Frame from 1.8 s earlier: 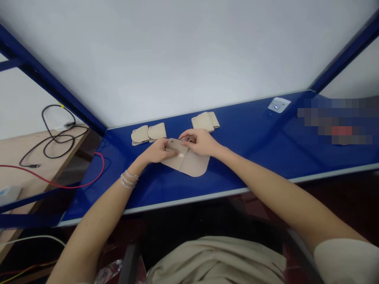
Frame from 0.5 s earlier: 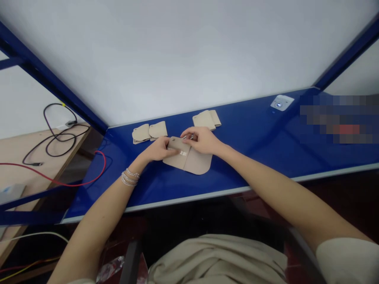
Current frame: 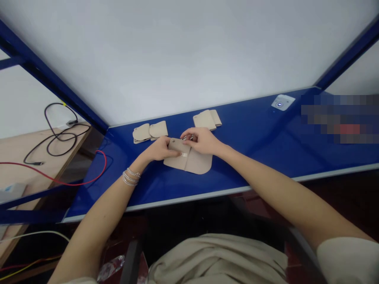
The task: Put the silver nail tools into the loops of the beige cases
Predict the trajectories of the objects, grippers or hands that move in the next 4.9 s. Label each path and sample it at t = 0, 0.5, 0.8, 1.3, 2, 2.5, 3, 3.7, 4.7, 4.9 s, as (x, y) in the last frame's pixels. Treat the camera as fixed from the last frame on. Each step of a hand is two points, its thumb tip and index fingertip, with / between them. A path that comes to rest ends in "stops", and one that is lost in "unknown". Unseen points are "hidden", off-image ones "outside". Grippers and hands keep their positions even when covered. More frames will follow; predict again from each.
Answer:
open beige case with loops: (189, 157) (189, 157) (189, 157) (189, 157) (190, 157) (190, 158) (190, 159) (193, 167) stops
left hand: (181, 155)/(176, 153) (181, 156)/(178, 153) (182, 157)/(175, 154) (182, 157)/(172, 155) (181, 159)/(175, 156) (182, 158)/(173, 155) (182, 160)/(176, 159) (181, 161)/(185, 153) (183, 154)/(180, 150) (183, 154)/(181, 150)
right hand: (184, 142)/(181, 139) (184, 142)/(181, 139) (184, 142)/(181, 139) (184, 142)/(181, 139) (184, 142)/(181, 140) (184, 142)/(182, 140) (193, 133)/(189, 131) (190, 134)/(189, 135) (191, 128)/(190, 131) (188, 132)/(187, 133)

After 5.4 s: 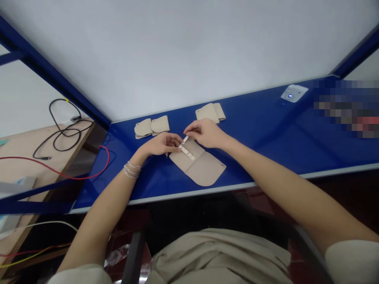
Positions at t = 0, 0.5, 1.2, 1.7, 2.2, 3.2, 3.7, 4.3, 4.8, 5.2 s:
open beige case with loops: (197, 162) (198, 162) (199, 163) (198, 163) (198, 162) (198, 164) (196, 162) (192, 165) stops
right hand: (188, 133)/(184, 136) (186, 140)/(183, 142) (186, 141)/(183, 143) (184, 140)/(182, 142) (184, 138)/(181, 141) (183, 142)/(181, 144) (185, 144)/(182, 144) stops

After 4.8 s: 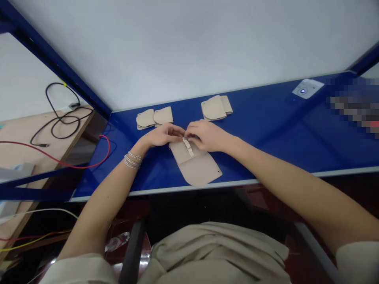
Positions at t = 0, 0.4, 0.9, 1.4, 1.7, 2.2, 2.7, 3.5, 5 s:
thin silver nail tool: (189, 137) (188, 138) (186, 138) (184, 139) (182, 141) (181, 142) (182, 142) (182, 142) hidden
silver nail clipper: hidden hidden hidden hidden hidden hidden (196, 129) (199, 128) (190, 134)
right hand: (191, 138)/(186, 139) (190, 137)/(184, 139) (190, 140)/(182, 138) (189, 139)/(181, 140) (189, 139)/(181, 139) (188, 141)/(181, 139) (202, 127)/(198, 126) (205, 127)/(202, 128) (194, 134)/(192, 134)

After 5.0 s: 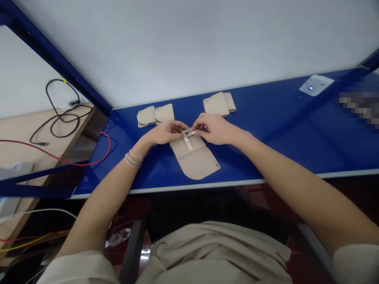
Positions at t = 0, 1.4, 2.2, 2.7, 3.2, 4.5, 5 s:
silver nail clipper: (192, 133) (185, 134) (185, 135) stops
right hand: (196, 132)/(193, 132) (190, 132)/(189, 133) (187, 138)/(185, 140) (188, 137)/(186, 138) (192, 136)/(187, 136) (201, 118)/(200, 116) (201, 127)/(201, 127)

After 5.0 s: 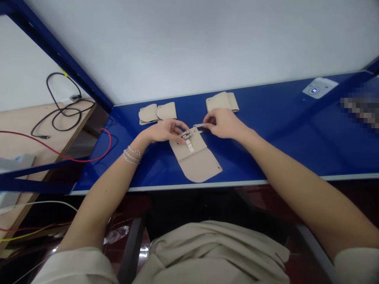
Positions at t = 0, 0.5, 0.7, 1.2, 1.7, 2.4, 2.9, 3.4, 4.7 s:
silver nail clipper: (201, 125) (198, 131) (197, 133) (193, 135) (192, 134) (191, 138) (188, 139) (187, 141) (185, 132)
right hand: (203, 126)/(203, 126) (201, 130)/(199, 130) (201, 131)/(198, 132) (198, 133)/(195, 133) (196, 133)/(194, 133) (196, 137)/(195, 137) (190, 138)/(189, 137) (196, 138)/(195, 137) (206, 132)/(205, 131)

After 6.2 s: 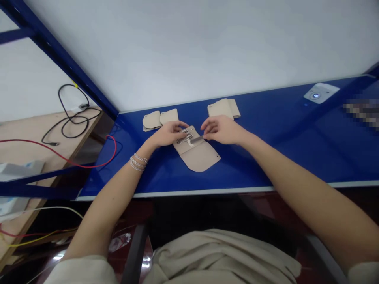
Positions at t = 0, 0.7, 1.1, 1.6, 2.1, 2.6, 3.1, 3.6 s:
right hand: (204, 139)/(201, 132) (201, 140)/(201, 134) (201, 138)/(201, 134) (192, 142)/(198, 135) (194, 142)/(196, 135) (196, 140)/(201, 128) (198, 136)/(206, 127) (196, 137)/(198, 131)

